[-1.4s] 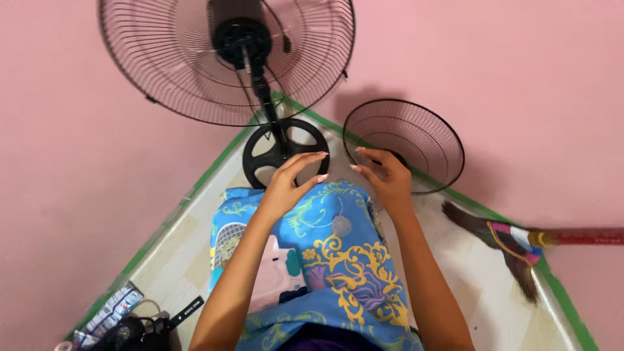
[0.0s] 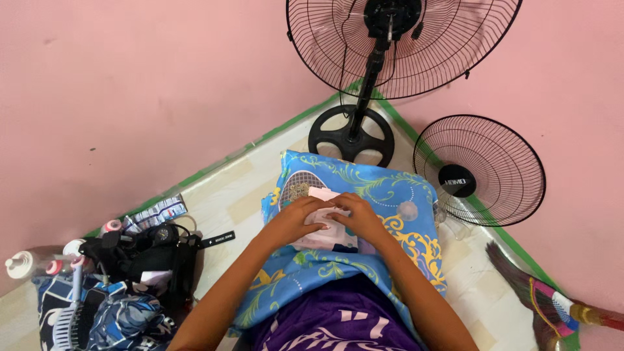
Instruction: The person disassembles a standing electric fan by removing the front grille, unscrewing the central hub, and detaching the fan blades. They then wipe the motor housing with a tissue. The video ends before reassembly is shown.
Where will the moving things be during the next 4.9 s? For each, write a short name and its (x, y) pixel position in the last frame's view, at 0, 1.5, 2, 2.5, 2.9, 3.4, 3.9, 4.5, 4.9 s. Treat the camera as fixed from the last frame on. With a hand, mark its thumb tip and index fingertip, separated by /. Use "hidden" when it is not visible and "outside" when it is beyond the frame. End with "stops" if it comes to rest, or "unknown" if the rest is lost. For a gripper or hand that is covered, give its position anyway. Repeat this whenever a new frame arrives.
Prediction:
white wet wipe tissue: hidden (364, 191) (381, 188) (392, 182) (394, 177) (392, 178) (395, 174) stops
left hand: (326, 228)/(329, 205) (344, 185)/(350, 181) (372, 165)/(381, 162) (376, 174)/(383, 170) (374, 160)/(372, 165) (387, 170)/(380, 165) (388, 169)/(388, 163) (375, 160)/(381, 161) (382, 164)/(386, 160)
right hand: (330, 216)/(327, 203) (383, 175)/(389, 173) (398, 165)/(399, 169) (422, 160)/(419, 165) (425, 160)/(422, 164) (414, 160)/(422, 164) (408, 161)/(420, 163) (427, 161)/(425, 163) (416, 161)/(423, 162)

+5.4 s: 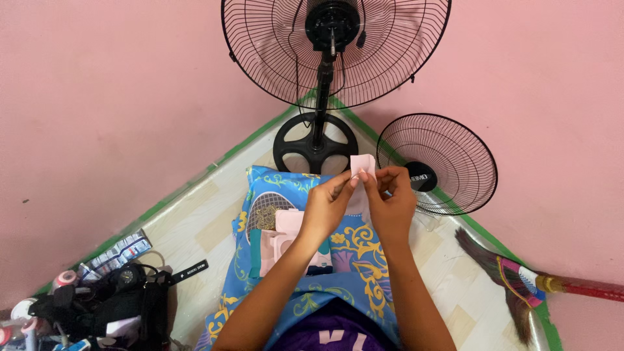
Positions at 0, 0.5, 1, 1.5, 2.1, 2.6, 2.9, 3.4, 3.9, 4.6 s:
white wet wipe tissue: (362, 181) (360, 183) (356, 188) (360, 183) (357, 190) (354, 185) (355, 181) (352, 172) (351, 162) (373, 100)
left hand: (355, 181)/(358, 172) (357, 181)/(363, 174) (350, 187)/(359, 172) (357, 196)/(362, 168) (348, 182)/(360, 167) (343, 177)/(357, 159) (343, 168)/(359, 153) (350, 162)/(357, 145) (346, 152)/(351, 138) outside
right hand: (365, 174)/(377, 175) (372, 174)/(367, 172) (378, 176)/(374, 168) (370, 182)/(367, 174) (372, 183)/(368, 176) (368, 189)/(359, 180) (374, 182)/(361, 178) (353, 179)/(371, 163) (356, 163)/(350, 158) (380, 100)/(376, 97)

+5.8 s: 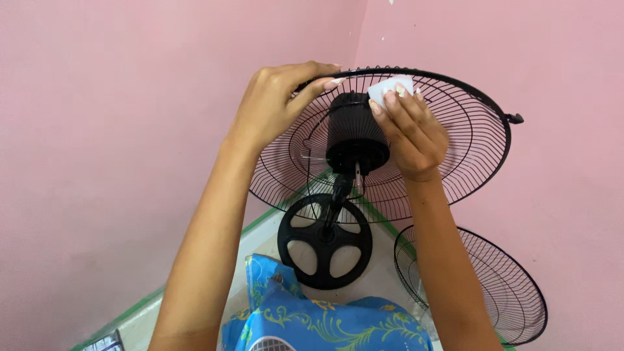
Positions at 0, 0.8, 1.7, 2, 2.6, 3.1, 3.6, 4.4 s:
white wet wipe tissue: (390, 92) (371, 98) (358, 138) (361, 136) (377, 82) (367, 113) (356, 148) (364, 104)
right hand: (377, 108)/(373, 105) (368, 113)/(357, 104) (355, 152)/(348, 142) (356, 150)/(351, 141) (371, 100)/(366, 88) (371, 129)/(357, 118) (359, 160)/(349, 149) (369, 116)/(355, 110)

